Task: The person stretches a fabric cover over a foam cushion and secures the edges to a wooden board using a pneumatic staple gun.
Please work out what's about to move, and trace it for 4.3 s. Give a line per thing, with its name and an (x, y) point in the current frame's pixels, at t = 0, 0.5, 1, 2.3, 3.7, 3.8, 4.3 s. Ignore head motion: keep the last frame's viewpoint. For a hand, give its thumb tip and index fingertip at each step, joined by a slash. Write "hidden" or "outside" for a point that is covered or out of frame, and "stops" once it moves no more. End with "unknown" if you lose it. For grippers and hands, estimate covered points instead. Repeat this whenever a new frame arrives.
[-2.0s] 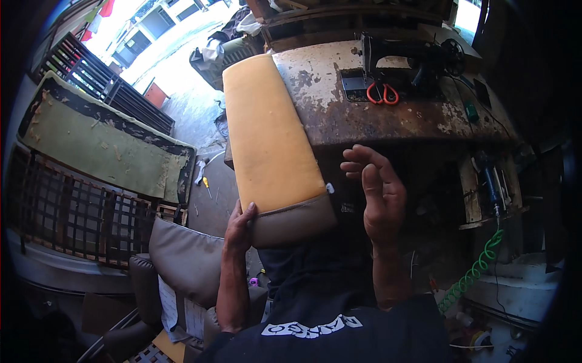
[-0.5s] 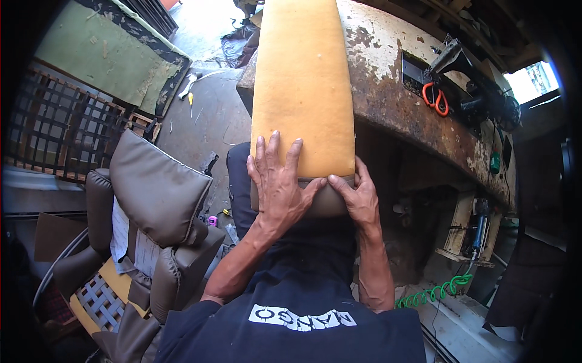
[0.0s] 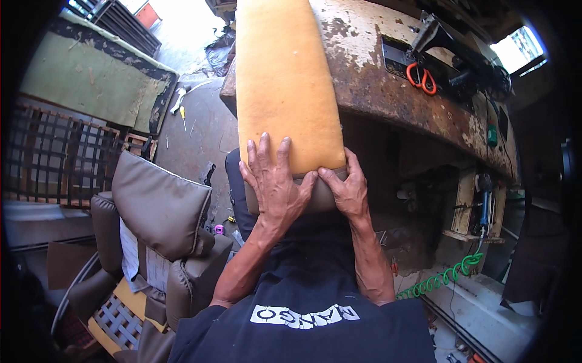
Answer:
yellow foam cushion with brown end: (287, 102) (287, 90) (335, 83) (341, 82) (333, 71) stops
blue pneumatic staple gun: (486, 204) (486, 204) (486, 204) (480, 197) (429, 166) (429, 170) (419, 174)
left hand: (310, 175)/(286, 140) (280, 165)/(252, 140) (343, 173)/(327, 133) (391, 146)/(381, 144) (383, 153)/(383, 146) (383, 153)/(382, 147) (381, 159)/(381, 146)
right hand: (321, 169)/(336, 147) (321, 168)/(333, 148) (414, 143)/(425, 128) (468, 207)/(474, 201) (424, 182)/(425, 182) (421, 189)/(423, 189) (411, 191)/(413, 188)

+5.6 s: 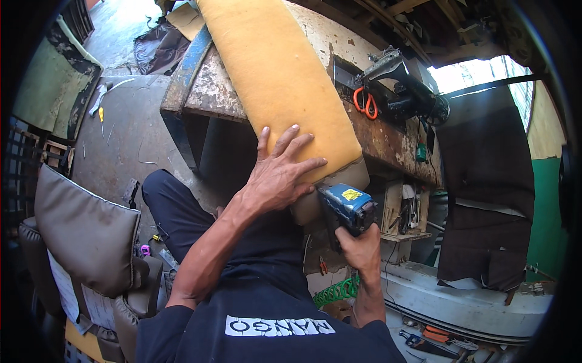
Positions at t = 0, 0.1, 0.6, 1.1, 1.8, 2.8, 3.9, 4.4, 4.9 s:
yellow foam cushion with brown end: (286, 95) (286, 98) (290, 92) (290, 105) (287, 103) (291, 106) (287, 110) (275, 118) (267, 69)
blue pneumatic staple gun: (347, 208) (345, 208) (339, 203) (339, 214) (347, 211) (375, 177) (419, 220) stops
left hand: (309, 191)/(323, 164) (309, 192)/(323, 165) (286, 198)/(316, 166) (281, 162)/(257, 136) (286, 152)/(286, 146) (289, 146)/(288, 139) (280, 184)/(276, 169) (254, 179)/(253, 165) (131, 86)/(220, 72)
right hand: (341, 228)/(341, 216) (339, 227)/(338, 222) (334, 224)/(335, 223) (326, 235)/(328, 224) (340, 231)/(341, 218) (376, 190)/(373, 180) (407, 196)/(414, 193) (328, 157)/(315, 167) (399, 111)/(358, 113)

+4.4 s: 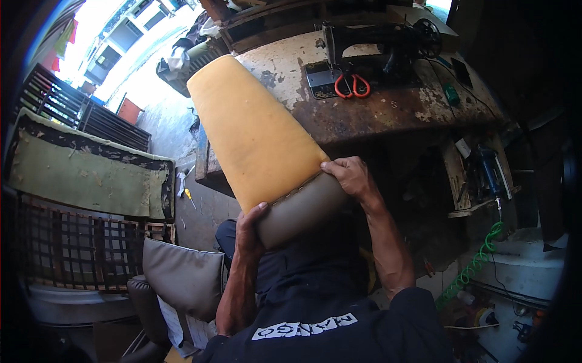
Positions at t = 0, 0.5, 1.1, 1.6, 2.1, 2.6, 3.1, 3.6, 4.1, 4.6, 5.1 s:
yellow foam cushion with brown end: (268, 150) (209, 135) (237, 153) (247, 152) (286, 184) (296, 178) (309, 167) (309, 178) (306, 179) (268, 165) (268, 165)
brown vinyl cover piece: hidden hidden hidden hidden outside outside outside (186, 351) (154, 337) (253, 226) (240, 148)
left hand: (258, 203)/(265, 193) (139, 185)/(166, 162) (203, 210)/(224, 203) (220, 193)/(237, 193) (260, 239)/(266, 237) (185, 314)/(187, 315) (221, 347)/(218, 350) (225, 348)/(228, 354) (182, 335)/(185, 338) (190, 267)/(174, 265) (164, 143)/(168, 128)
right hand: (322, 159)/(327, 172) (290, 91)/(260, 122) (299, 162)/(299, 189) (270, 189)/(286, 182) (313, 244)/(323, 222) (346, 165)/(356, 152) (323, 177)/(334, 166) (326, 185)/(331, 187) (322, 197)/(337, 185) (220, 273)/(177, 255) (292, 80)/(270, 74)

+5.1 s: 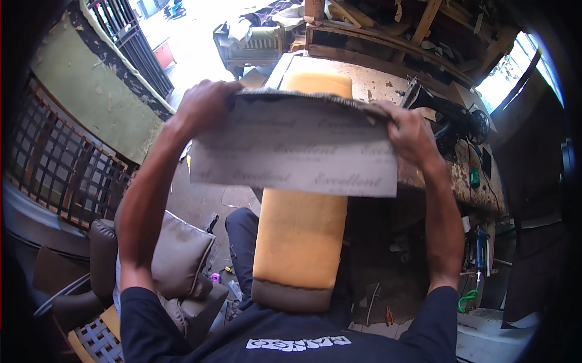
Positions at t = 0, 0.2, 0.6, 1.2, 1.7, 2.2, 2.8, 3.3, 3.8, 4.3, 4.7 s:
yellow foam cushion with brown end: (302, 204) (302, 204) (302, 204) (302, 204) (302, 204) (303, 167) (309, 130) (276, 231) (281, 242) (287, 216) (286, 203)
brown vinyl cover piece: (296, 145) (316, 41) (311, 68) (315, 63) (318, 77) (318, 75) outside (254, 135) (269, 203) (272, 156) (283, 155)
left hand: (233, 101)/(243, 89) (269, 11)/(264, 6) (265, 74)/(272, 65) (280, 62)/(281, 57) (265, 81)/(272, 70) (279, 91)/(276, 87) (247, 43)/(250, 42) (175, 206)/(160, 189) (217, 223)/(210, 212) (191, 182)/(217, 169) (204, 159)/(219, 151)
right hand: (391, 117)/(374, 100) (398, 42)/(386, 23) (362, 95)/(356, 80) (362, 81)/(355, 67) (374, 110)/(365, 90) (351, 110)/(349, 105) (374, 48)/(372, 27) (351, 204)/(369, 178) (332, 225)/(335, 203) (357, 162)/(340, 156) (368, 145)/(353, 134)

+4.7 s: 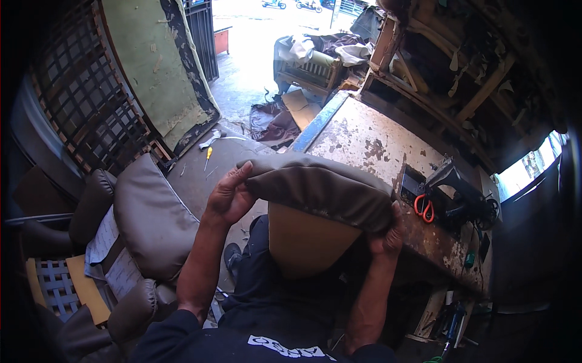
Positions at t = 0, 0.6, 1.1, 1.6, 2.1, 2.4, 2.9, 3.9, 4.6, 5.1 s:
yellow foam cushion with brown end: (307, 234) (315, 229) (313, 239) (305, 242) (307, 243) (309, 234) (315, 219) (304, 212) (303, 215) (302, 207)
brown vinyl cover piece: (318, 189) (325, 184) (317, 197) (310, 200) (314, 200) (318, 184) (322, 174) (306, 172) (305, 172) (296, 167)
left hand: (247, 166)/(263, 163) (256, 166)/(272, 163) (247, 187)/(268, 174) (239, 175)/(256, 169) (254, 176)/(268, 168) (244, 143)/(256, 157) (241, 130)/(246, 145) (248, 134)/(256, 148) (246, 139)/(255, 150) (230, 139)/(240, 144)
right hand: (395, 205)/(385, 191) (400, 201)/(391, 189) (397, 220)/(386, 203) (391, 226)/(387, 214) (389, 214)/(383, 205) (390, 197)/(384, 193) (403, 177)/(390, 191) (364, 164)/(356, 173) (351, 171)/(350, 174) (349, 163)/(345, 171)

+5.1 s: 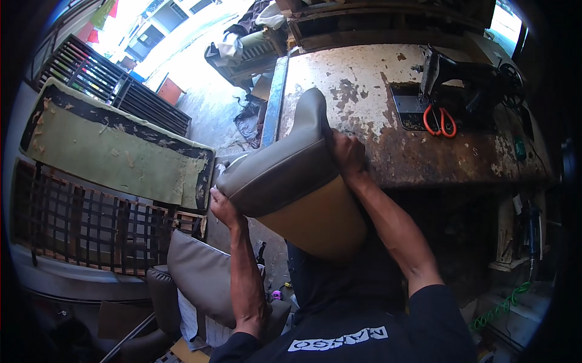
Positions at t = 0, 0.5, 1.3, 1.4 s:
brown vinyl cover piece: (280, 170) (290, 158) (278, 178) (276, 180)
left hand: (210, 188)/(223, 183) (290, 170)/(294, 158) (312, 174)/(320, 165) (310, 175)/(319, 166)
right hand: (325, 129)/(330, 137) (318, 133)/(324, 140) (524, 222)/(535, 212) (525, 221)/(536, 210)

